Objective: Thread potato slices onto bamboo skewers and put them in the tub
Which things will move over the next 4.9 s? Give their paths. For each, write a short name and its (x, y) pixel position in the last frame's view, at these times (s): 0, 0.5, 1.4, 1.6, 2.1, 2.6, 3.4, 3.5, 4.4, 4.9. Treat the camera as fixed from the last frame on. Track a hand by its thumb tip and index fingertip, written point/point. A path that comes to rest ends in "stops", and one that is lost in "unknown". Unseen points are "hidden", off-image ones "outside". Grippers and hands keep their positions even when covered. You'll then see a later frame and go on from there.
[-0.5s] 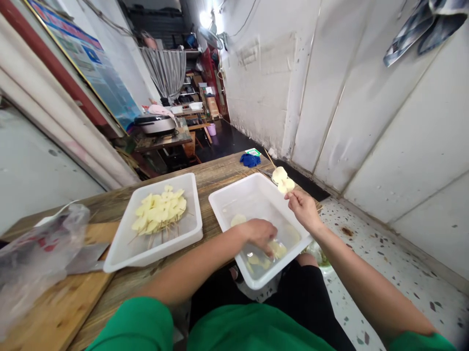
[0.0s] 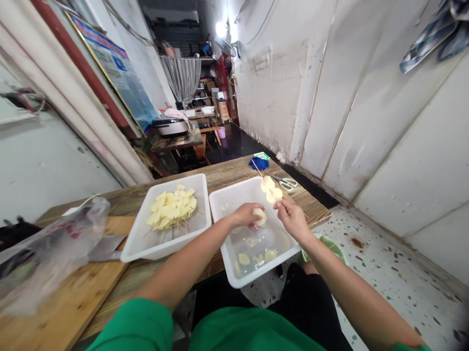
bamboo skewer with potato slices: (270, 189) (265, 199) (261, 209) (262, 208) (260, 205) (262, 205) (258, 206) (258, 207) (262, 205) (264, 205)
round potato slice: (259, 216) (243, 194) (237, 184) (240, 185) (240, 189) (240, 184) (237, 187) (239, 187) stops
left hand: (264, 220)/(267, 212) (244, 190)/(245, 191) (234, 182)/(234, 181) (238, 183)/(239, 183) (238, 188)/(236, 187) (238, 182)/(238, 182) (234, 183)/(234, 187) (234, 183)/(234, 187) (234, 187)/(232, 186) (237, 187)/(236, 186)
right hand: (278, 204)/(274, 210) (275, 212)/(272, 218) (274, 220)/(270, 227) (274, 218)/(271, 226) (271, 216)/(269, 222) (272, 216)/(271, 223) (268, 216)/(268, 222) (269, 215)/(268, 221) (275, 215)/(275, 224) (275, 214)/(275, 222)

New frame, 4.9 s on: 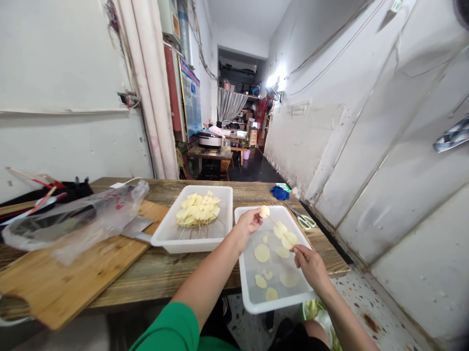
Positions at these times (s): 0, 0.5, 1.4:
bamboo skewer with potato slices: (284, 235) (284, 231) (304, 223)
round potato slice: (265, 212) (274, 215) (299, 208)
left hand: (260, 209)/(260, 209) (271, 209)/(274, 212) (295, 282)/(298, 273)
right hand: (294, 248)/(292, 257) (291, 244)/(288, 251) (306, 239)/(302, 243)

